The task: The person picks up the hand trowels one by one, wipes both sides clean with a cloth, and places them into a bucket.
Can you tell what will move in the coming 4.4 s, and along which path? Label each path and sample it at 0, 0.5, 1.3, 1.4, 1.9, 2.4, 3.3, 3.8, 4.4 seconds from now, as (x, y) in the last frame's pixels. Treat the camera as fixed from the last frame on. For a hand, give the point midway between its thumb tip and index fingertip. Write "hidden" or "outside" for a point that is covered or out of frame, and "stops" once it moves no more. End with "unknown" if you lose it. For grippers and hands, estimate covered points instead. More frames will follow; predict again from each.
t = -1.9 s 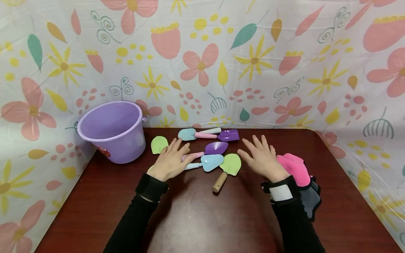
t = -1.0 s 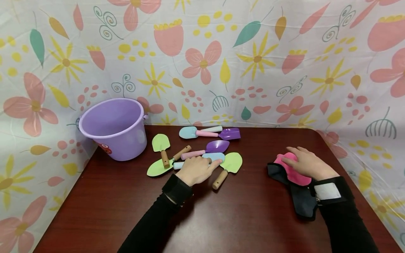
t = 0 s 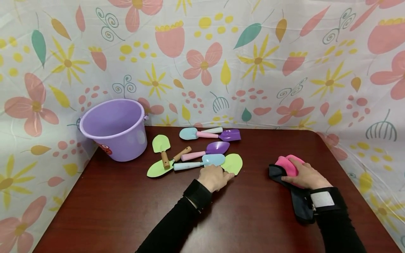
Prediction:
large green trowel with wooden handle: (229, 170) (229, 170) (229, 168) (230, 166) (226, 155) (219, 144) (225, 128) (220, 133) (214, 139)
pink and grey cloth: (294, 181) (291, 182) (288, 178) (287, 173) (279, 154) (265, 144) (224, 140) (227, 139) (242, 135)
left hand: (233, 177) (233, 179) (232, 176) (232, 174) (228, 163) (221, 151) (209, 143) (215, 143) (216, 144)
right hand: (293, 169) (292, 170) (291, 165) (292, 160) (281, 145) (262, 137) (222, 141) (226, 140) (242, 135)

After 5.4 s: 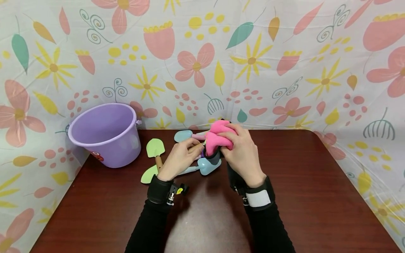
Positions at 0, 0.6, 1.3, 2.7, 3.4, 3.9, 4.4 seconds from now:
large green trowel with wooden handle: (206, 143) (215, 130) (207, 140) (227, 127) (211, 142) (205, 135) hidden
pink and grey cloth: (220, 144) (214, 150) (230, 144) (216, 146) (243, 140) (253, 136) hidden
left hand: (209, 147) (211, 145) (209, 146) (210, 146) (213, 146) (206, 139) unknown
right hand: (226, 140) (219, 146) (237, 136) (221, 138) (256, 127) (272, 124) unknown

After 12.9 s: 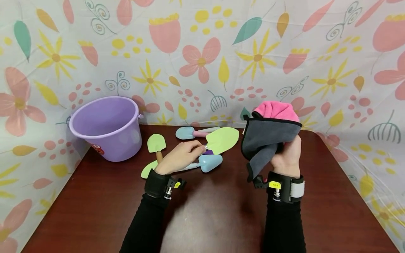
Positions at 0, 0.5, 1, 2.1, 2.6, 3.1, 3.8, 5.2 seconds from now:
large green trowel with wooden handle: hidden (185, 137) (139, 115) (106, 130) hidden hidden hidden (102, 132)

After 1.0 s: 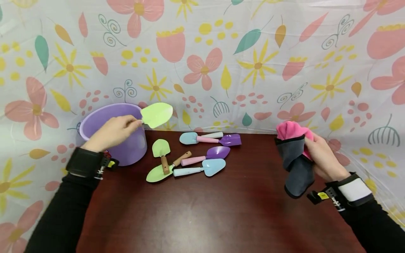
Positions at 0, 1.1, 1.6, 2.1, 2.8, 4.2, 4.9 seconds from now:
large green trowel with wooden handle: (146, 120) (115, 134) hidden hidden hidden (111, 136) (111, 136)
left hand: (147, 125) (115, 137) unknown

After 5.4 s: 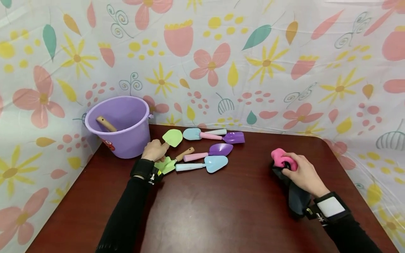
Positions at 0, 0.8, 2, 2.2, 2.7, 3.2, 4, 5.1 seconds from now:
small green shovel with wooden handle: (168, 143) (184, 135) (207, 132) (206, 132) (210, 130) (215, 128) (218, 129) (215, 133)
pink and grey cloth: (288, 176) (285, 151) (225, 127) (223, 126) (228, 126) (235, 124) (245, 123) (230, 125)
left hand: (172, 150) (185, 141) (220, 133) (219, 133) (222, 133) (220, 136) (221, 137) (222, 139)
right hand: (290, 163) (288, 139) (229, 133) (228, 133) (232, 130) (238, 125) (250, 119) (232, 126)

